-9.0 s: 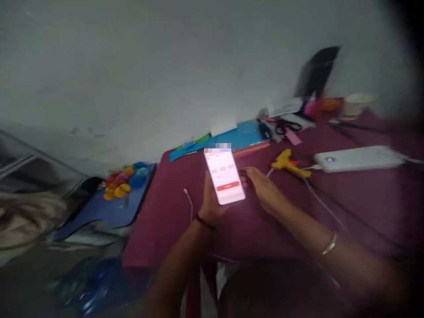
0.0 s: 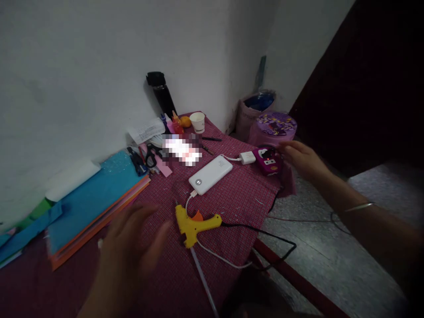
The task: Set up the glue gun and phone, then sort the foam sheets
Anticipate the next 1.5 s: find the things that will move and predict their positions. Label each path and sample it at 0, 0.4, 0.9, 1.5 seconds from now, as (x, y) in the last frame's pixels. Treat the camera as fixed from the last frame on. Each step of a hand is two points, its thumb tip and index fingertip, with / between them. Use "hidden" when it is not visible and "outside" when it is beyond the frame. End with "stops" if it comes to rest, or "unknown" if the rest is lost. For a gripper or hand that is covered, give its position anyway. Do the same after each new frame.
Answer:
left hand: (166, 222)/(162, 208) (247, 165)/(240, 157) (246, 164)/(239, 158) (166, 186)/(164, 174)
right hand: (285, 148)/(278, 145) (277, 155)/(272, 153) (276, 157)/(270, 156) (303, 167)/(297, 163)

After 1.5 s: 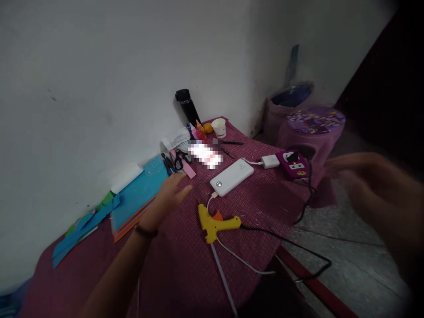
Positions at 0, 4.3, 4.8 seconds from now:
right hand: (335, 172)/(328, 167) outside unknown

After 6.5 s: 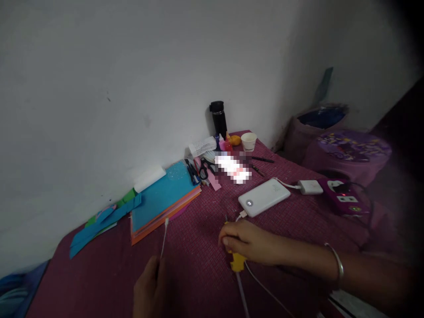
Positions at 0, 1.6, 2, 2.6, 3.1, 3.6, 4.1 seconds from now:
white charging cable: (163, 246) hidden (306, 231) (275, 224) (271, 223) (273, 224) (267, 224)
left hand: (167, 258)/(167, 275) outside (232, 173)/(247, 166) (239, 172)/(250, 163) (241, 173)/(249, 165) (247, 168)/(256, 165) (244, 173)/(249, 172)

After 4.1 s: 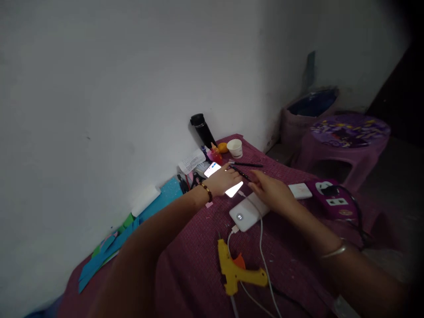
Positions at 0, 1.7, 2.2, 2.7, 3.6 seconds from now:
black-handled scissors: (194, 186) (194, 186) (194, 186) (195, 187) (225, 213)
white charging cable: (261, 237) (305, 248) (301, 214) stops
right hand: (249, 184)/(248, 173) (266, 178)/(268, 177) unknown

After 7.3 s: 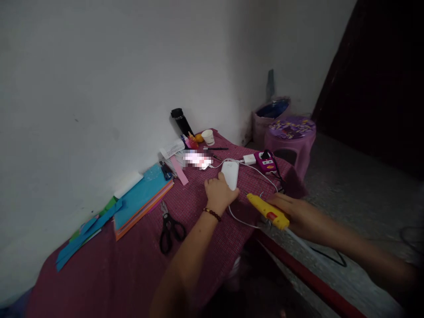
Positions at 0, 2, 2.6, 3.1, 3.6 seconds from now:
yellow glue gun: (268, 212) (220, 195) stops
white power bank: (229, 175) (242, 164) stops
black-handled scissors: (169, 227) (169, 227) (168, 230) (172, 225) (185, 218)
left hand: (236, 189)/(223, 179) (131, 273)/(140, 265) (108, 276)/(118, 280) (129, 278)/(133, 257) (111, 272)/(113, 256)

